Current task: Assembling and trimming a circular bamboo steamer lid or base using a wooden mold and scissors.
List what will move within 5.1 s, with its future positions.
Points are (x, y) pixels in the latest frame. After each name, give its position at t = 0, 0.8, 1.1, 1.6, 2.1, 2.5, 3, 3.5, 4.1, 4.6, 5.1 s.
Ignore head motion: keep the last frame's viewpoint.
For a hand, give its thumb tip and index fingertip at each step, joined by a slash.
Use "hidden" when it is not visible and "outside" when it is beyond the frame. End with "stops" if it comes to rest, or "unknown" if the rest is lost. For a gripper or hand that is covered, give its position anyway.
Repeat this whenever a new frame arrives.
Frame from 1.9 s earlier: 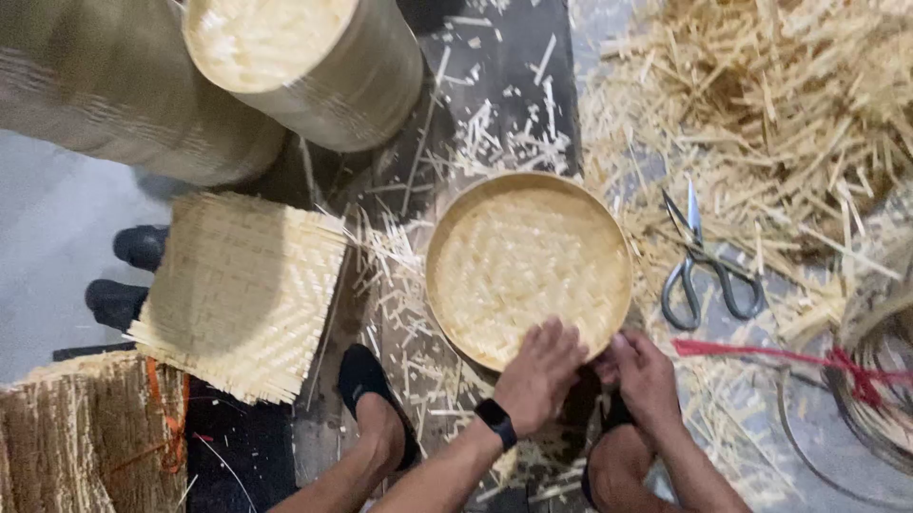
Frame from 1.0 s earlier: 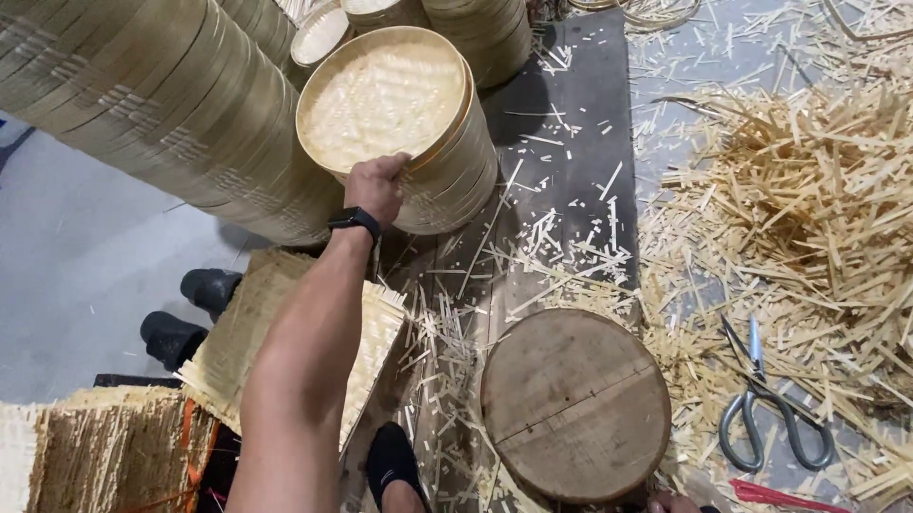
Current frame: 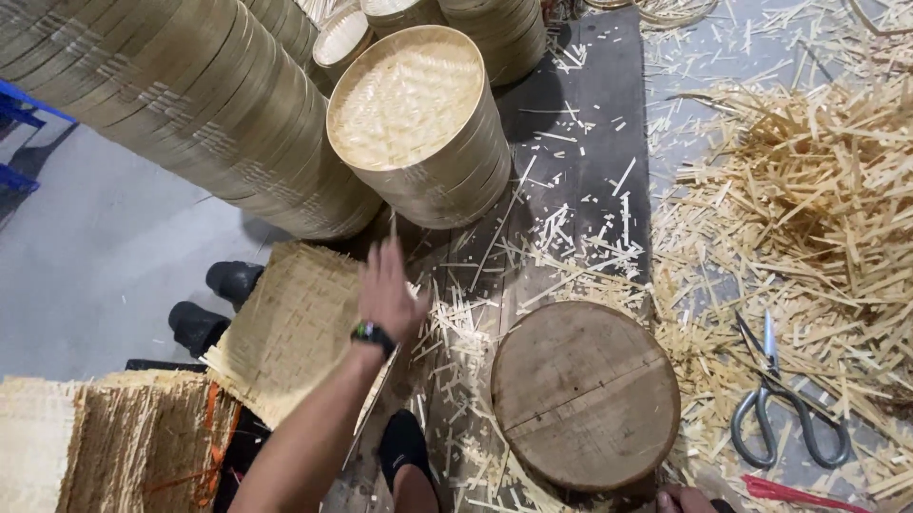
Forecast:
woven bamboo mat: (297, 328) (600, 381) (587, 392) (581, 383) (585, 373) (575, 389) (573, 386) (586, 402) (573, 398) stops
thin bamboo hoop: hidden hidden hidden hidden hidden hidden hidden hidden (636, 382) (602, 331) (590, 377)
left hand: (427, 287)/(389, 235) (574, 476)/(593, 455) (520, 398)/(498, 389) (493, 377)/(482, 370) (513, 391)/(503, 381) (502, 382)/(474, 345) (562, 468)/(566, 387) (587, 436)/(571, 357) (486, 318)/(497, 338) (475, 326)/(488, 329) (496, 360)/(491, 345)
right hand: (657, 493)/(651, 493) (732, 433)/(700, 423) (671, 427)/(671, 427) (578, 431)/(587, 384) (577, 436)/(580, 388) (571, 431)/(576, 382) outside unknown

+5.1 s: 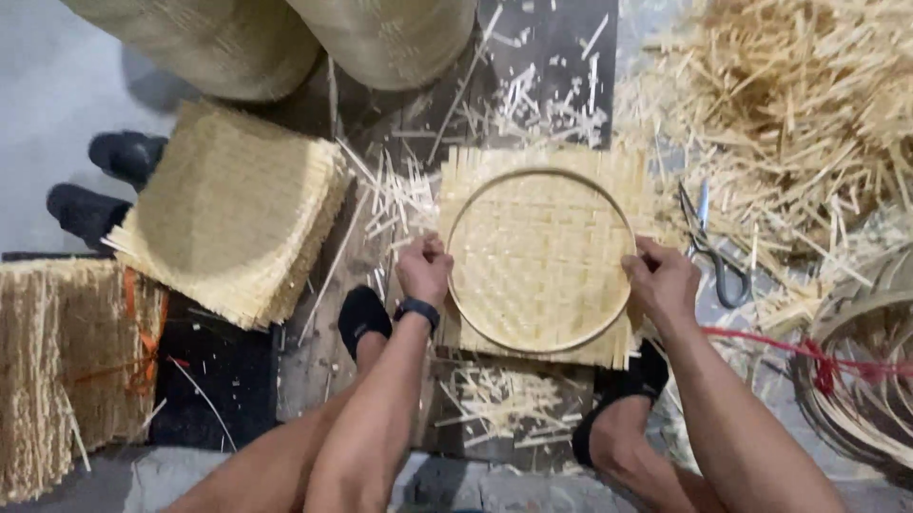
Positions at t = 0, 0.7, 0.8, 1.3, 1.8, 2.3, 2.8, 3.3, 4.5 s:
woven bamboo mat: (542, 256) (542, 256) (542, 256) (542, 256) (556, 222) (539, 229) (539, 260) (531, 265) (532, 270)
thin bamboo hoop: (541, 261) (540, 255) (543, 253) (542, 249) (556, 245) (538, 261) (536, 276) (528, 276) (529, 274)
left hand: (446, 254)/(440, 239) (448, 246)/(440, 237) (449, 247)/(442, 239) (451, 239)/(447, 235) (550, 156)/(548, 147) (536, 170)/(532, 179) (536, 171)/(518, 197) (483, 190)/(476, 208) (422, 233)/(432, 233)
right hand: (629, 258)/(634, 236) (630, 255)/(640, 248) (631, 254)/(642, 248) (632, 250)/(638, 246) (495, 333)/(497, 285) (555, 165)/(557, 160) (603, 194)/(601, 219) (602, 196)/(593, 220) (636, 275)/(625, 283)

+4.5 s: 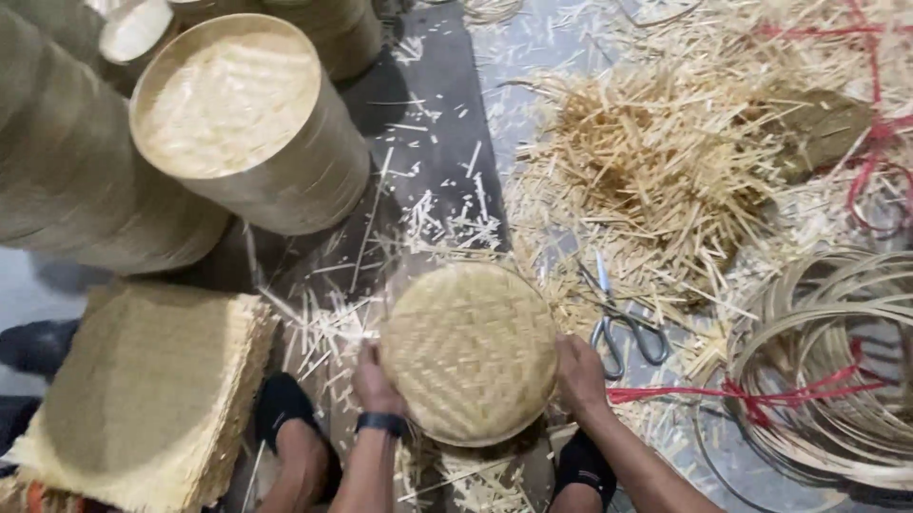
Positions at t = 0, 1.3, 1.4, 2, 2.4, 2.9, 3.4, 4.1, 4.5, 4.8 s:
woven bamboo mat: (469, 352) (471, 351) (471, 351) (472, 363) (476, 371) (476, 373) (465, 364) (467, 380) stops
round wooden mold: (469, 355) (470, 355) (471, 351) (471, 365) (474, 373) (476, 375) (465, 366) (467, 381) stops
large metal scissors: (611, 311) (617, 367) (625, 377) (561, 337) (555, 341) (541, 318) (538, 319) (550, 334) (544, 332) (534, 329)
left hand: (363, 338)/(375, 334) (518, 364)/(496, 319) (521, 365)/(499, 319) (518, 379)/(499, 327) (515, 395)/(506, 336) (501, 422)/(516, 363) (514, 388)/(470, 342) (497, 426)/(479, 362) stops
right hand: (561, 336)/(557, 344) (611, 396)/(621, 388) (609, 399)/(631, 394) (567, 358)/(592, 336) (568, 347)/(583, 329) (559, 341)/(567, 324) (559, 334)/(567, 315) (577, 347)/(581, 334) (582, 352)/(587, 347) (564, 347)/(569, 327)

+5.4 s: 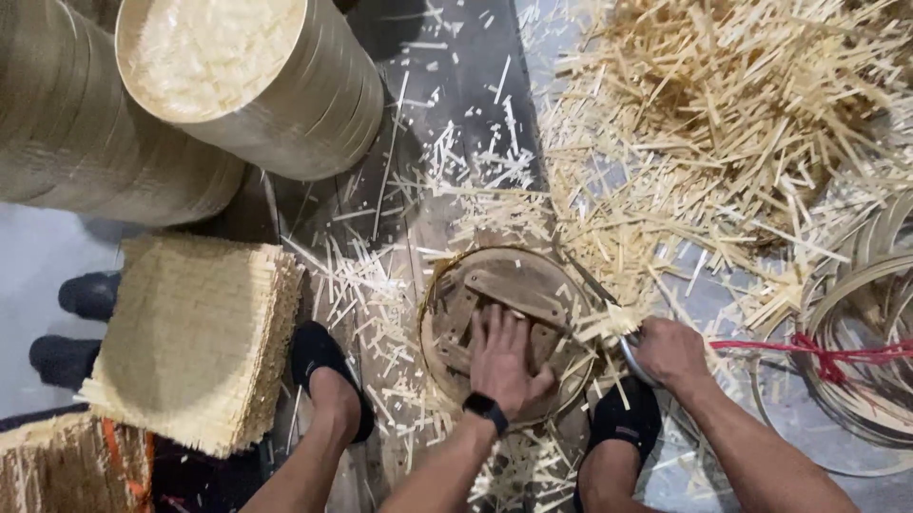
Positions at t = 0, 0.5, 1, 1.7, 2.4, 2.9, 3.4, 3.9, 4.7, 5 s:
large metal scissors: (616, 313) (591, 277) (574, 272) (575, 277) (591, 275) (606, 279) (599, 284) (586, 277) (586, 259) (650, 265)
left hand: (548, 369)/(513, 312) (549, 314)/(481, 268) (553, 338)/(494, 278) (549, 381)/(536, 299) (565, 339)/(504, 302) (560, 378)/(520, 319) (544, 400)/(528, 333) (510, 412)/(532, 351) (491, 424)/(525, 370) (507, 255)/(501, 263)
right hand: (624, 339)/(649, 341) (606, 309)/(631, 291) (610, 295)/(626, 282) (603, 294)/(624, 275) (618, 292)/(631, 289) (620, 296)/(639, 284) (610, 301)/(632, 280) (605, 296)/(630, 279) (602, 282)/(621, 277) (627, 308)/(649, 290)

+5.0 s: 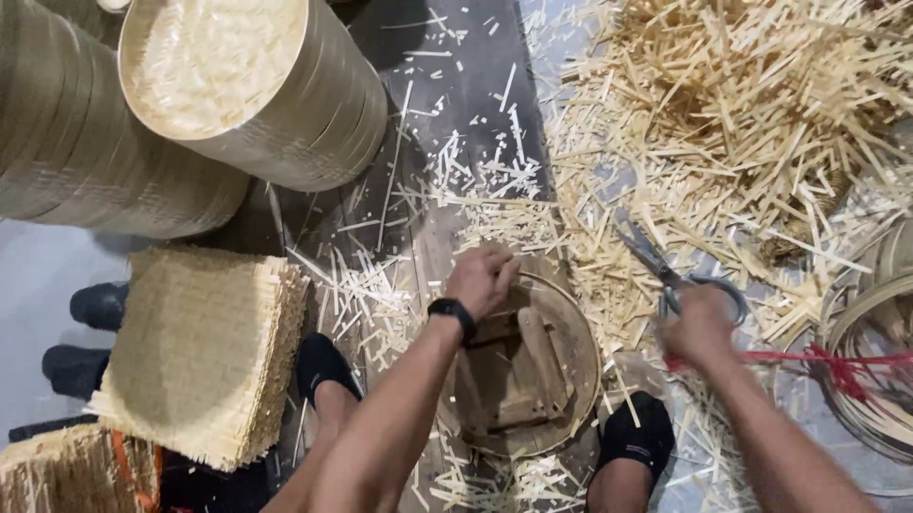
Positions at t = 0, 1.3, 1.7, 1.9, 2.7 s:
woven bamboo mat: (516, 362) (518, 335) (521, 327) (513, 332) (424, 264)
thin bamboo hoop: (516, 362) (518, 335) (521, 327) (513, 332) (424, 264)
round wooden mold: (516, 362) (516, 336) (521, 327) (513, 331) (611, 353)
left hand: (519, 266)/(513, 273) (427, 348)/(439, 351) (473, 393)/(469, 395) (457, 388)/(451, 384) (319, 262)/(346, 296)
right hand: (644, 318)/(667, 300) (606, 345)/(609, 338) (609, 355)/(613, 358) (601, 345)/(608, 330) (682, 342)/(644, 327)

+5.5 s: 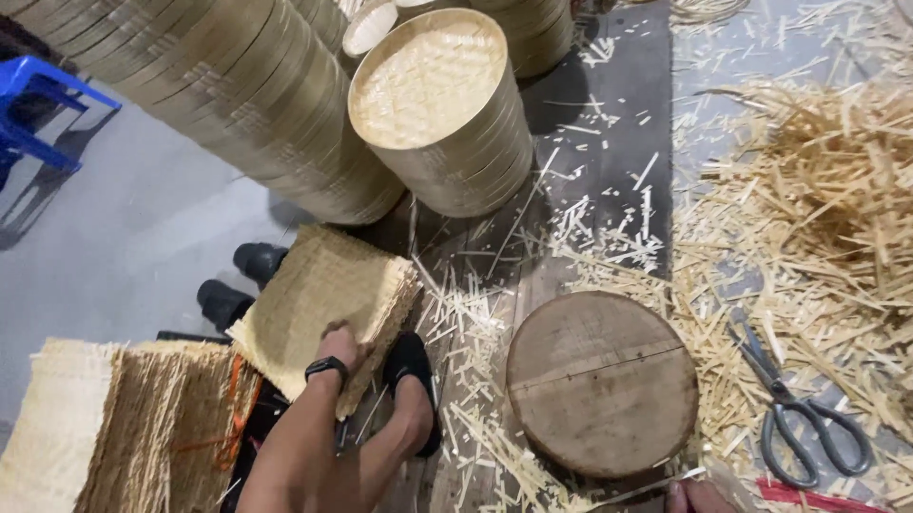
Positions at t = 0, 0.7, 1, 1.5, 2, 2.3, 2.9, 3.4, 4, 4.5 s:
woven bamboo mat: (324, 306) (335, 298) (336, 300) (520, 338) (612, 392) (609, 389) (665, 380) (615, 386) stops
left hand: (369, 340)/(345, 323) (395, 341)/(371, 318) (377, 333)/(372, 331) (500, 422)/(495, 419) (517, 366)/(498, 351) (519, 370)/(508, 365) (581, 420)/(577, 417) (527, 375)/(500, 349) (623, 472)/(622, 379) (620, 467)/(620, 382)
right hand: (674, 480)/(675, 477) (686, 486)/(685, 476) (686, 482)/(687, 484) (729, 465)/(712, 470) (698, 438)/(699, 432) (653, 424)/(684, 386) (622, 443)/(623, 397) (607, 436)/(616, 388) outside outside

